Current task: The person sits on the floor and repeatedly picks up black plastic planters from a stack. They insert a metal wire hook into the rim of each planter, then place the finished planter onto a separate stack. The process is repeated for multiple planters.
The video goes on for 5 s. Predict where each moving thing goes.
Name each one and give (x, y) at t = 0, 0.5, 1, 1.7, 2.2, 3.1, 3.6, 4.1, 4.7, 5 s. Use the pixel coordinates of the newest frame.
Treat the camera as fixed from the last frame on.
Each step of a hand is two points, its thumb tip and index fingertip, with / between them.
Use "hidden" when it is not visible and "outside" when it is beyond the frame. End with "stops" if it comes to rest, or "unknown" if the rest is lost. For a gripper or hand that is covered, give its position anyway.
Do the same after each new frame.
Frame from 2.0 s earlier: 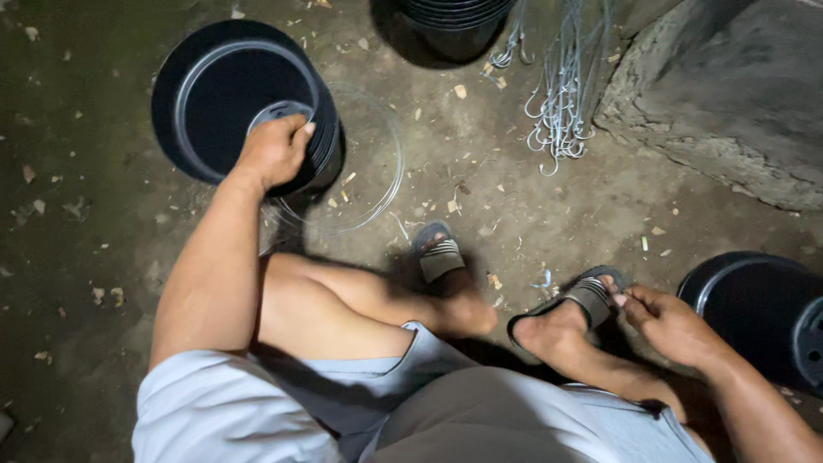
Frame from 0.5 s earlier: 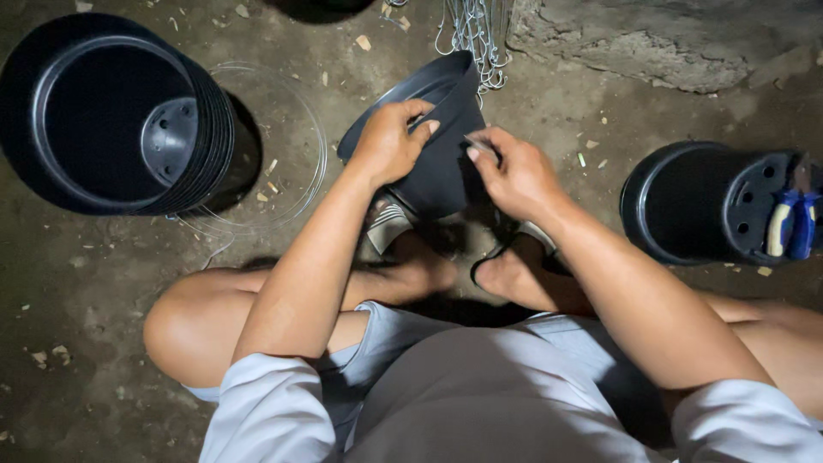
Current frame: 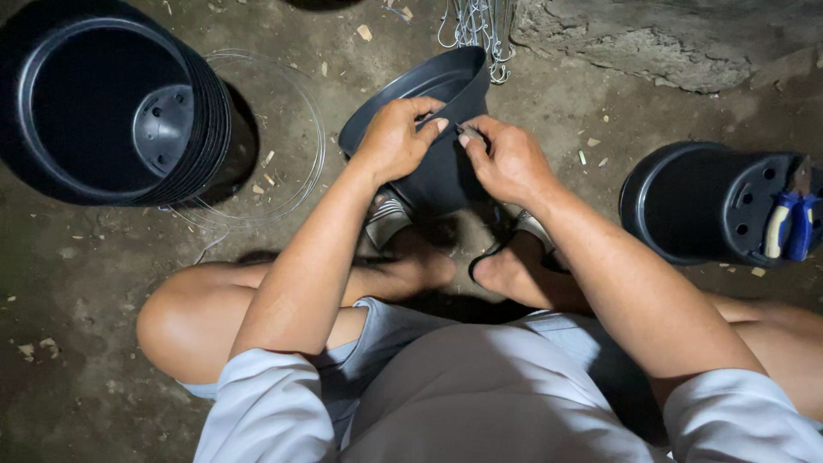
black plastic planter: (427, 132) (425, 133) (422, 134) (439, 133) (516, 140) (484, 136) (481, 133) (479, 132) (477, 131) (496, 137)
small metal piercing tool: (467, 132) (463, 134) (507, 125) (567, 114) (554, 124) (531, 141) (506, 154) (506, 154) hidden hidden
left hand: (444, 124)/(444, 107) (445, 135)/(452, 108) (459, 143)/(458, 109) (468, 139)/(462, 108) (483, 221)/(496, 210) (490, 150)/(481, 129) (487, 151)/(477, 132) (494, 157)/(492, 129) (503, 158)/(510, 126) (513, 179)/(527, 140)
right hand: (466, 140)/(467, 131) (465, 139)/(471, 138) (470, 139)/(478, 133) (545, 121)/(552, 125) (609, 124)/(607, 136) (540, 152)/(533, 144) (504, 159)/(505, 158) (510, 162)/(517, 161) (508, 157)/(517, 155) (538, 178)/(546, 172)

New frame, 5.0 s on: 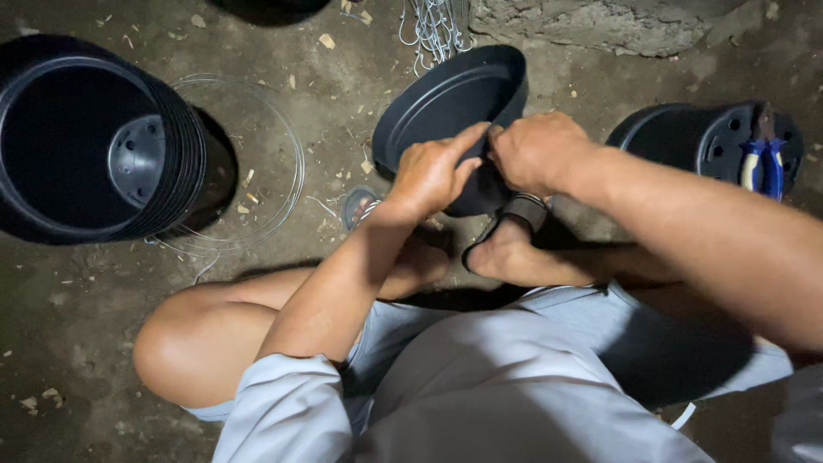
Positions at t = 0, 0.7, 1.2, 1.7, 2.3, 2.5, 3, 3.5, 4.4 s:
black plastic planter: (453, 123) (461, 132) (450, 125) (450, 113) (448, 115) (447, 113) (430, 103) (428, 100) (419, 102)
small metal piercing tool: hidden (552, 122) (538, 92) (552, 119) (523, 125) (512, 127) (479, 133) (465, 131) hidden
left hand: (475, 163)/(483, 122) (452, 152)/(448, 130) (368, 131)/(366, 115) (454, 215)/(454, 187) (451, 210)/(453, 204) (454, 205)/(454, 200) (441, 121)/(432, 105) (442, 124)/(435, 106) (451, 128)/(449, 112)
right hand: (500, 159)/(508, 152) (525, 129)/(533, 119) (526, 94)/(526, 85) (558, 112)/(549, 116) (538, 125)/(530, 132) (542, 127)/(535, 129) (476, 136)/(473, 121) (460, 135)/(460, 126) (457, 136)/(465, 134)

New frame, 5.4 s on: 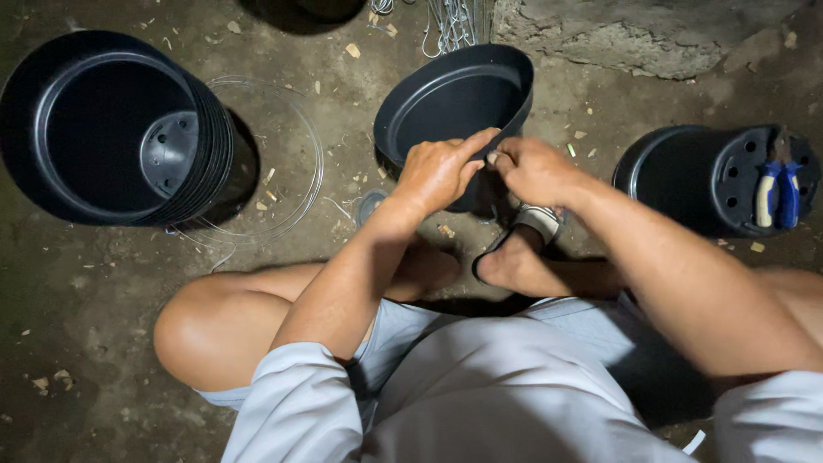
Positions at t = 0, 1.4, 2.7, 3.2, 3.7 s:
black plastic planter: (455, 122) outside hidden hidden hidden
black plastic planter: (103, 129) (103, 129) hidden (463, 124) (453, 122)
small metal piercing tool: hidden (540, 227) (541, 227) (531, 206) (482, 129)
left hand: (480, 168)/(494, 129) outside unknown
right hand: (494, 159)/(497, 169) (547, 239)/(548, 233) (547, 237)/(549, 230) (537, 210)/(540, 203) (482, 137)/(483, 130)

